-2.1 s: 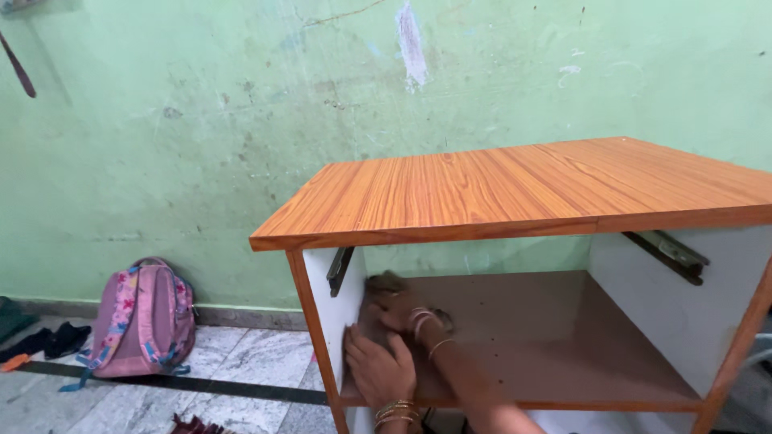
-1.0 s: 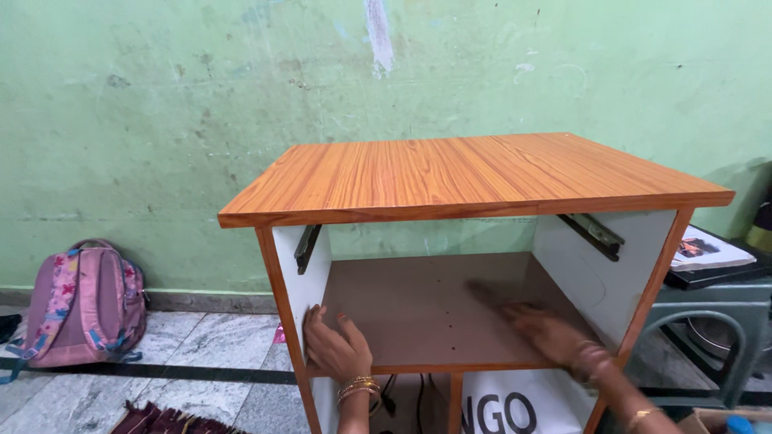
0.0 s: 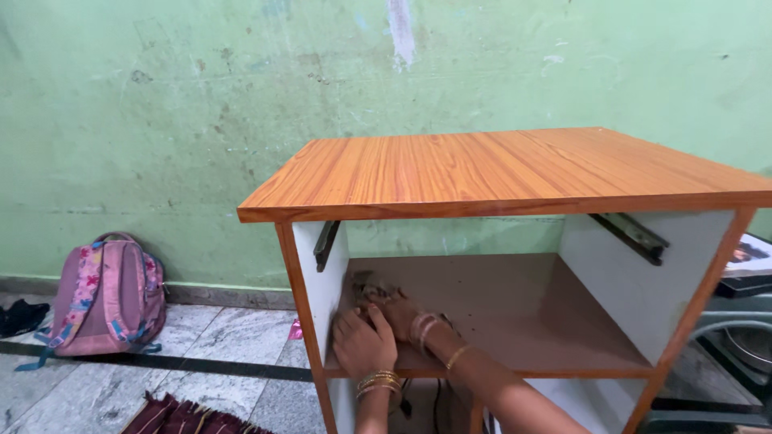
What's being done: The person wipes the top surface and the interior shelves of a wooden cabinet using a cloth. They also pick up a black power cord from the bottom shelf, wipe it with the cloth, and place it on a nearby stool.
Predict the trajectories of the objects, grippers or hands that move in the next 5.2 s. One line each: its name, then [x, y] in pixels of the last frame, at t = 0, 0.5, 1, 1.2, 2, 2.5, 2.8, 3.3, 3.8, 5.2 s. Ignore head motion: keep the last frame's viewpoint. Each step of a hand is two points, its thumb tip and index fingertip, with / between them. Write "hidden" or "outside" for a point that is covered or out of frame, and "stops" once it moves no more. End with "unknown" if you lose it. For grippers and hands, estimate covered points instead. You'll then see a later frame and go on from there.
olive-brown cloth: [372, 289] [371, 259] [366, 269] [371, 282] [565, 280] [376, 307] [354, 288] [495, 255] [578, 289] [368, 264]
left hand: [372, 306]/[358, 313] [371, 304]/[350, 307] [365, 300]/[347, 304] [366, 301]/[347, 307] [370, 306]/[349, 313] [351, 318]/[341, 312] [362, 309]/[350, 308] [370, 310]/[344, 314] [377, 311]/[346, 314] [358, 309]/[343, 306]
right hand: [376, 326]/[364, 305] [351, 273]/[352, 263] [352, 298]/[345, 283] [370, 308]/[361, 294] [540, 301]/[555, 285] [364, 324]/[367, 315] [347, 310]/[339, 300] [473, 268]/[482, 263] [532, 313]/[566, 297] [346, 289]/[346, 272]

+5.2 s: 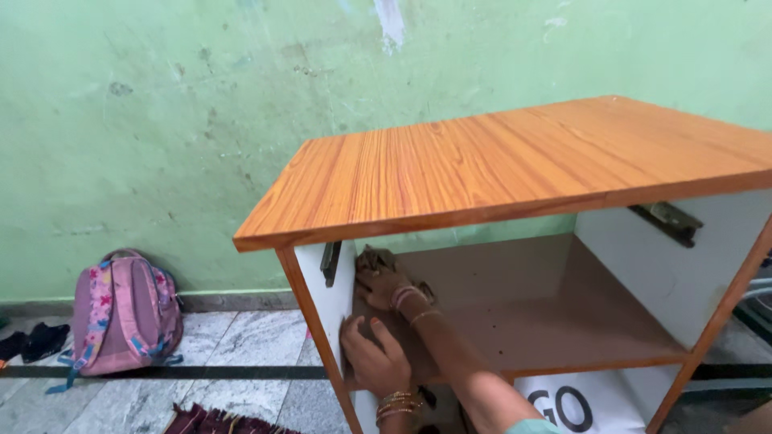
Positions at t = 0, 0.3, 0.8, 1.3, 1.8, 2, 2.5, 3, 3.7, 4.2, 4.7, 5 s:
olive-brown cloth: [378, 263] [365, 292] [472, 317] [620, 297] [596, 270] [581, 245] [432, 297] [580, 246] [365, 287] [449, 299] [544, 282] [374, 283]
left hand: [374, 320]/[358, 316] [362, 321]/[352, 317] [383, 325]/[367, 326] [401, 338]/[371, 326] [396, 336]/[367, 325] [392, 332]/[363, 323] [386, 336]/[360, 328] [394, 331]/[360, 324] [398, 326]/[354, 312] [402, 326]/[357, 311] [395, 328]/[359, 316] [392, 343]/[364, 318]
right hand: [358, 291]/[356, 272] [367, 333]/[360, 318] [503, 368]/[479, 342] [601, 346]/[608, 311] [557, 299]/[573, 276] [540, 270]/[558, 246] [413, 340]/[413, 303] [531, 258]/[554, 254] [356, 318]/[352, 304] [468, 329]/[444, 308] [499, 306]/[503, 303] [368, 316]/[361, 302]

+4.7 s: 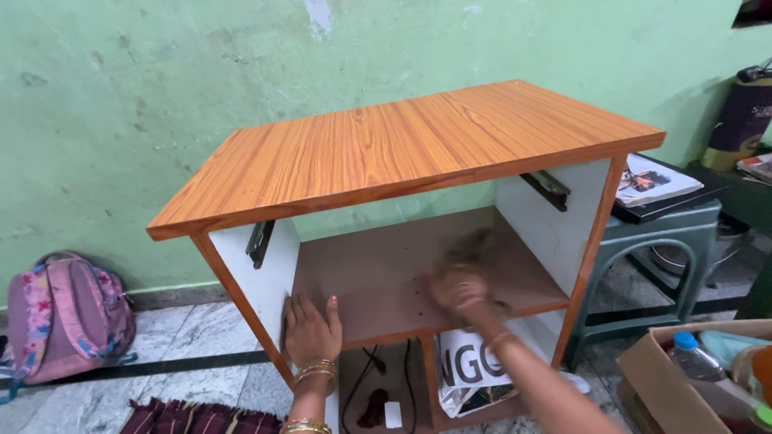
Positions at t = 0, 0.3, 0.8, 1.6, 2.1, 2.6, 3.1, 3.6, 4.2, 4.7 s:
olive-brown cloth: [468, 253] [321, 263] [322, 256] [606, 78] [329, 160] [400, 123] [606, 109] [201, 170] [569, 89] [319, 153]
left hand: [332, 299]/[301, 292] [333, 314]/[308, 293] [327, 305]/[297, 289] [235, 249]/[232, 242] [194, 211]/[200, 199] [201, 212]/[204, 198] [196, 212]/[200, 198] [199, 217]/[200, 198] [199, 211]/[200, 202] [164, 195]/[198, 201]
right hand: [428, 276]/[436, 274] [316, 293]/[310, 281] [315, 288]/[308, 274] [595, 126]/[591, 99] [275, 173]/[296, 178] [377, 140]/[365, 138] [521, 119]/[525, 120] [192, 189]/[182, 187] [563, 111]/[567, 106] [274, 178]/[289, 191]

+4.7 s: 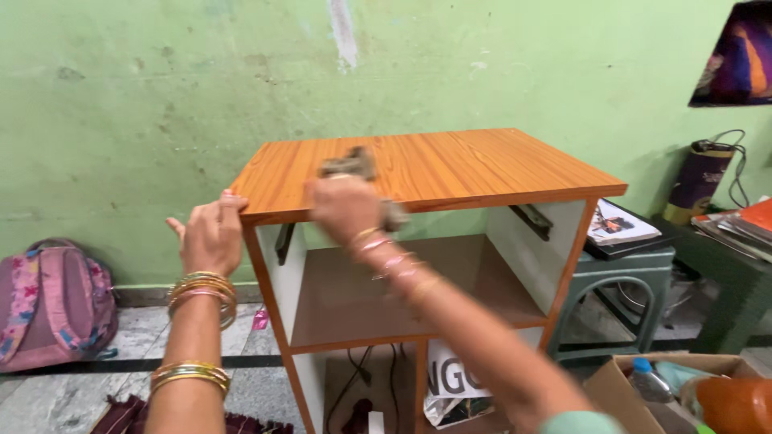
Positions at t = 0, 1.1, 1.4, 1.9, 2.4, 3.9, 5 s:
olive-brown cloth: [353, 172] [422, 173] [273, 189] [243, 221] [283, 253] [308, 286] [536, 283]
left hand: [228, 193]/[247, 202] [214, 165]/[238, 196] [186, 153]/[221, 192] [214, 162]/[234, 193] [245, 174]/[240, 198] [258, 187]/[241, 212] [265, 196]/[240, 211]
right hand: [315, 189]/[324, 200] [384, 188]/[395, 198] [214, 217]/[234, 207] [233, 279]/[232, 245] [260, 281]/[260, 252] [287, 326]/[286, 286] [553, 309]/[546, 291]

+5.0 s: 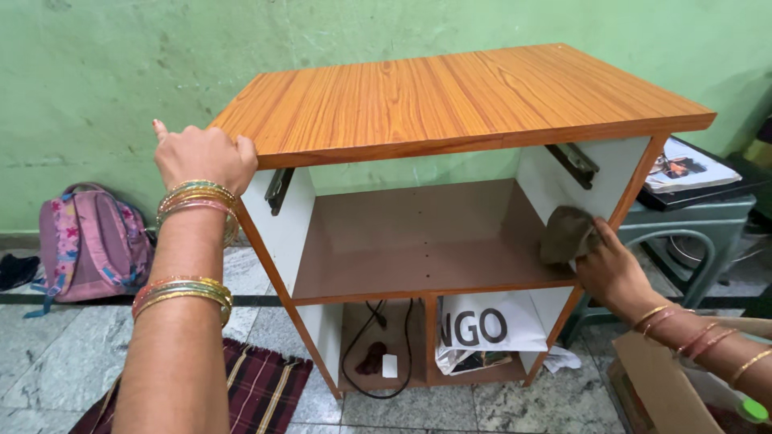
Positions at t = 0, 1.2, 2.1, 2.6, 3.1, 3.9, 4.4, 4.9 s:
olive-brown cloth: [567, 236] [556, 232] [512, 198] [374, 228] [413, 198] [339, 236] [427, 232] [422, 240]
left hand: [238, 138]/[214, 156] [233, 134]/[212, 159] [268, 127]/[228, 141] [301, 109]/[273, 86] [382, 119]/[348, 107] [381, 107]/[353, 123] stops
right hand: [586, 267]/[580, 245] [565, 266]/[565, 257] [513, 216]/[516, 216] [361, 266]/[364, 266] [406, 208]/[405, 201] [328, 275]/[337, 271] [414, 214]/[402, 212] [430, 218]/[421, 202]

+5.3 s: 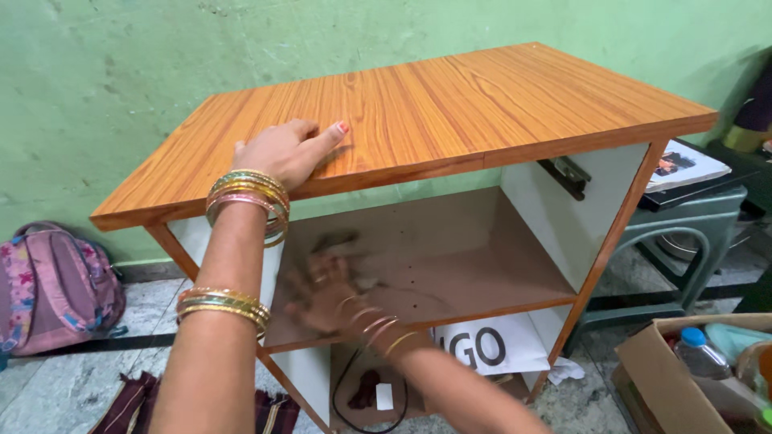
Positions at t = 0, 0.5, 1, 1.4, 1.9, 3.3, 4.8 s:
olive-brown cloth: [338, 259] [435, 217] [452, 260] [383, 279] [408, 260] stops
black power cord: [349, 371] [349, 371] [349, 371] [349, 371] [349, 371] [310, 329] outside
left hand: [344, 131]/[316, 146] [348, 139]/[315, 131] [310, 166]/[296, 158] [319, 397]/[304, 371] outside/[326, 419] [393, 397]/[309, 346] [20, 349]/outside
right hand: [288, 306]/[290, 270] [421, 225]/[417, 196] [415, 300]/[425, 267] [368, 335]/[360, 298] [365, 420]/[361, 411] [329, 344]/[337, 358] outside/[234, 283]

